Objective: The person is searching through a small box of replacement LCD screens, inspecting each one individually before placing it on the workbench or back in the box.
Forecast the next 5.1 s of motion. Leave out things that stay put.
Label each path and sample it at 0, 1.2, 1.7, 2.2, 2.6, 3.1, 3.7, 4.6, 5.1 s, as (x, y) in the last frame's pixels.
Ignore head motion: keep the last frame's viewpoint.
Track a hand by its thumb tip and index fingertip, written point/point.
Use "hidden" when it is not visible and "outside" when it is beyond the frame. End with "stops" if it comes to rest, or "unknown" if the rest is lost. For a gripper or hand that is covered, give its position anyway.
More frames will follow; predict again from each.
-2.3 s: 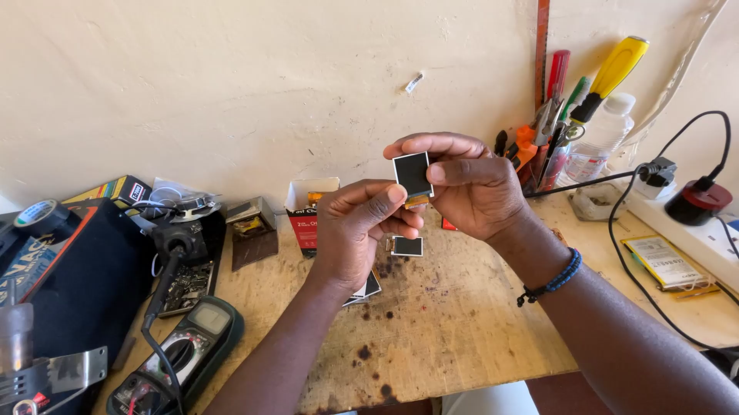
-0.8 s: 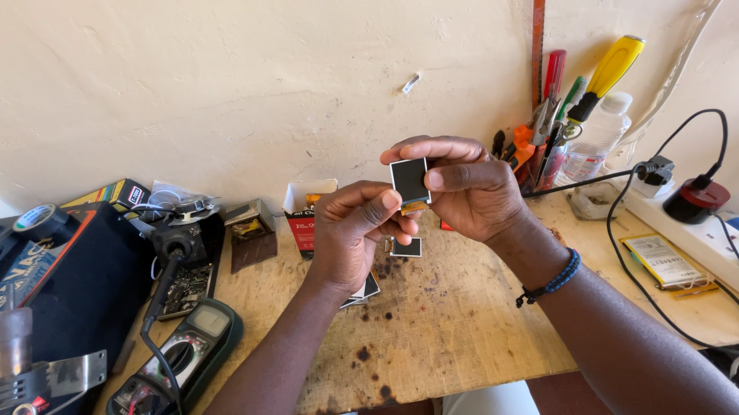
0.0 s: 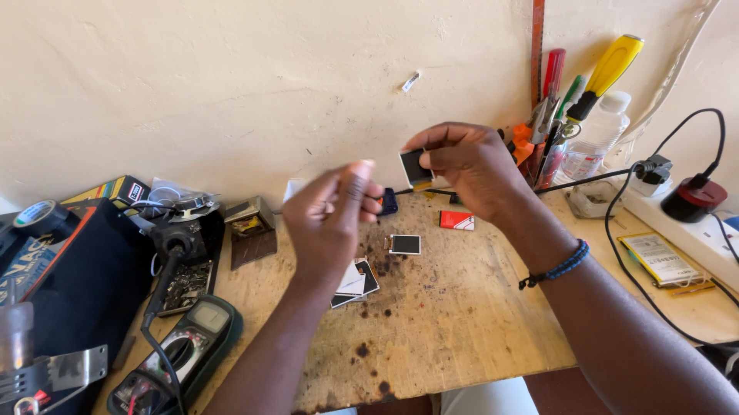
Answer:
red and black cardboard box: (293, 190) (332, 206) (337, 208) (329, 203) (328, 204) (336, 206) stops
small black LCD screen with orange ribbon: (417, 166) (420, 216) stops
left hand: (359, 172)/(370, 170) (277, 159)/(330, 172) (310, 167)/(346, 182) (307, 171)/(316, 181) (306, 171)/(320, 182) (311, 176)/(323, 190) (303, 177)/(310, 188) (317, 175)/(330, 192) (316, 176)/(329, 193)
right hand: (417, 162)/(407, 142) (351, 232)/(347, 184) (356, 222)/(348, 168) (347, 219)/(345, 196) (333, 241)/(335, 219) (325, 249)/(338, 204) (334, 238)/(337, 217) (323, 261)/(336, 233) (331, 250)/(327, 234)

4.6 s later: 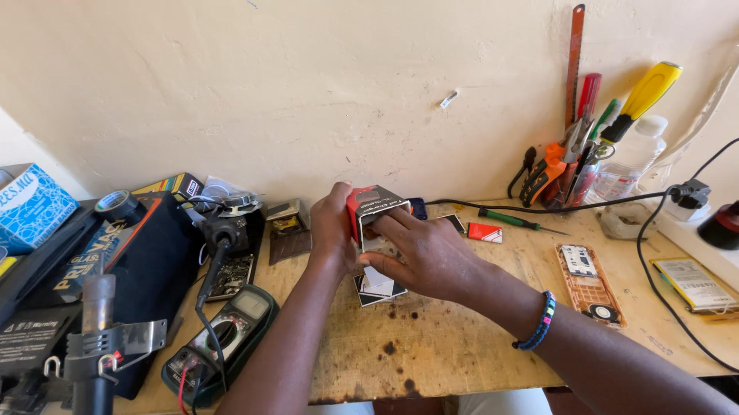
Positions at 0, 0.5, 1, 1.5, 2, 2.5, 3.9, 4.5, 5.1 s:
red and black cardboard box: (375, 211) (373, 211) (370, 210) (366, 207) (357, 203) (357, 202) (367, 206) stops
left hand: (359, 180)/(368, 196) (358, 181)/(368, 197) (356, 178)/(363, 194) (343, 181)/(351, 195) (323, 181)/(336, 191) (322, 180)/(336, 192) (341, 179)/(351, 197) (345, 182)/(351, 205) (342, 184)/(349, 204)
right hand: (362, 258)/(374, 234) (370, 249)/(367, 234) (368, 251)/(364, 232) (377, 239)/(369, 239) (373, 240)/(368, 243) (383, 229)/(376, 228) stops

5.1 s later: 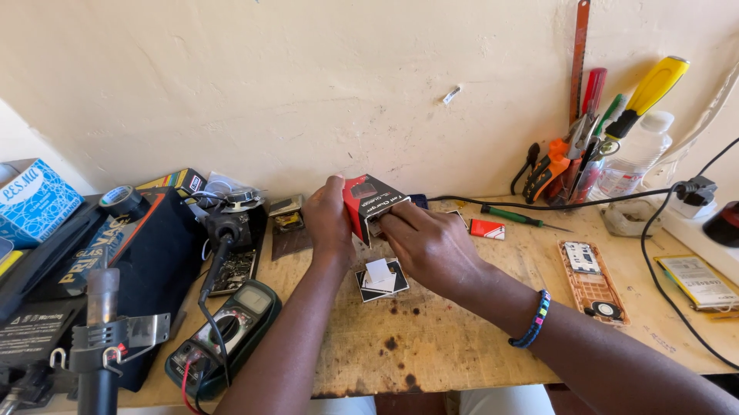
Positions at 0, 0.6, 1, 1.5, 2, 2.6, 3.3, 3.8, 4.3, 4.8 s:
red and black cardboard box: (371, 204) (370, 203) (367, 203) (367, 204) (367, 200) (357, 197) (359, 197) (334, 192) (352, 195) (366, 200)
small white-backed LCD screen: hidden hidden hidden hidden hidden (365, 220) (382, 220) (377, 222) (385, 269) (385, 269)
left hand: (344, 180)/(351, 199) (343, 179)/(354, 195) (344, 175)/(356, 191) (345, 178)/(355, 191) (339, 177)/(349, 191) (329, 173)/(339, 184) (328, 177)/(339, 191) (308, 177)/(313, 182) (322, 172)/(334, 178) (338, 175)/(348, 190)
right hand: (383, 223)/(383, 227) (387, 218)/(385, 220) (387, 225)/(378, 224) (388, 226)/(376, 228) (376, 221)/(373, 212) (386, 234)/(367, 228) (381, 233)/(380, 215) (396, 232)/(391, 223) (387, 219)/(381, 212) (364, 258)/(364, 226)

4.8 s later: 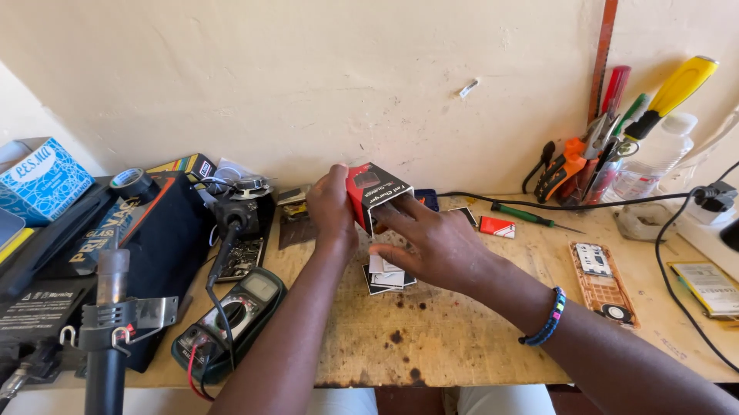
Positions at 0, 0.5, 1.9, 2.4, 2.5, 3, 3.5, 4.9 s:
red and black cardboard box: (376, 193) (369, 193) (370, 192) (345, 185) (352, 185) (376, 194) (365, 190) (336, 172)
white-backed LCD screen with yellow edge: hidden (378, 205) (391, 202) (382, 264) stops
black LCD screen with white border: hidden hidden hidden (343, 189) (350, 191) (379, 209) (375, 203) (390, 221)
left hand: (349, 166)/(358, 182) (335, 167)/(346, 180) (338, 167)/(350, 185) (315, 168)/(322, 173) (323, 165)/(332, 170) (348, 166)/(358, 179) (328, 169)/(343, 179) (306, 165)/(312, 166)
right hand: (373, 250)/(374, 218) (392, 218)/(384, 222) (404, 207)/(401, 217) (387, 278)/(406, 275) (375, 281)/(389, 272) (396, 227)/(386, 228) (390, 215)/(392, 214) (395, 219)/(392, 206)

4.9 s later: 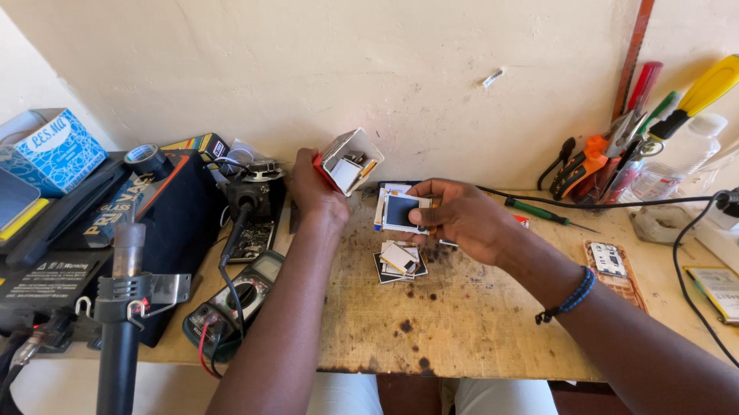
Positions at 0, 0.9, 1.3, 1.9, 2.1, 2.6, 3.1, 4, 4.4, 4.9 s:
red and black cardboard box: (349, 161) (339, 156) (338, 156) (338, 158) (338, 158) (328, 155) stops
black LCD screen with white border: (403, 212) (354, 233) (351, 232) (350, 234) (350, 235) (350, 245) (350, 245) hidden hidden hidden
black LCD screen with thin white border: hidden hidden hidden hidden hidden (361, 196) (362, 208) (355, 244) stops
larger pale-backed LCD screen: (389, 207) hidden hidden hidden hidden (352, 210) (346, 213) (348, 214) (348, 214) (355, 201)
white-backed LCD screen with dark edge: (344, 174) (334, 168) (332, 169) (332, 171) (332, 170) (324, 168) stops
left hand: (319, 152)/(324, 154) (310, 145)/(316, 147) (309, 145)/(314, 147) (308, 147)/(314, 148) (307, 147)/(312, 149) (300, 146)/(306, 146) stops
right hand: (409, 211)/(406, 198) (357, 251)/(352, 226) (354, 246)/(345, 226) (352, 252)/(342, 222) (354, 254)/(338, 217) (361, 216)/(358, 183) (361, 228)/(356, 197) (349, 263)/(342, 241) (369, 214)/(364, 204) (354, 215)/(358, 193)

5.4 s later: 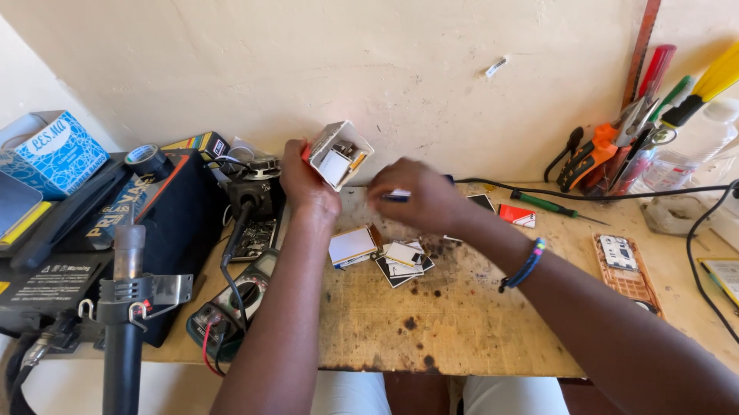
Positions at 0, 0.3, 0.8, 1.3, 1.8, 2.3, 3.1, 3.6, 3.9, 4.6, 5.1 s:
red and black cardboard box: (339, 154) (366, 166) (372, 167) (366, 167) (332, 152) (336, 153) (368, 167) (359, 164) (363, 166) (356, 164) (349, 160)
white-backed LCD screen with dark edge: (334, 167) (359, 177) (367, 183) (379, 192) (361, 218) (355, 254) stops
black LCD screen with yellow ribbon tab: hidden hidden hidden hidden hidden hidden hidden hidden (372, 173) (390, 169) (384, 188)
left hand: (308, 142)/(314, 147) (338, 143)/(346, 146) (337, 147)/(348, 163) (328, 142)/(343, 161) (290, 138)/(303, 140) (294, 137)/(307, 144) (333, 140)/(344, 149) (328, 138)/(341, 144) (332, 139)/(344, 146) (325, 144)/(333, 150) (316, 143)/(324, 147)
right hand: (374, 203)/(371, 202) (403, 158)/(400, 156) (382, 206)/(374, 193) (387, 181)/(381, 181) (375, 206)/(371, 194) (375, 214)/(360, 217) (399, 185)/(388, 183) (394, 192)/(386, 179) (395, 183)/(393, 177) (408, 162)/(412, 161) (405, 169)/(400, 168)

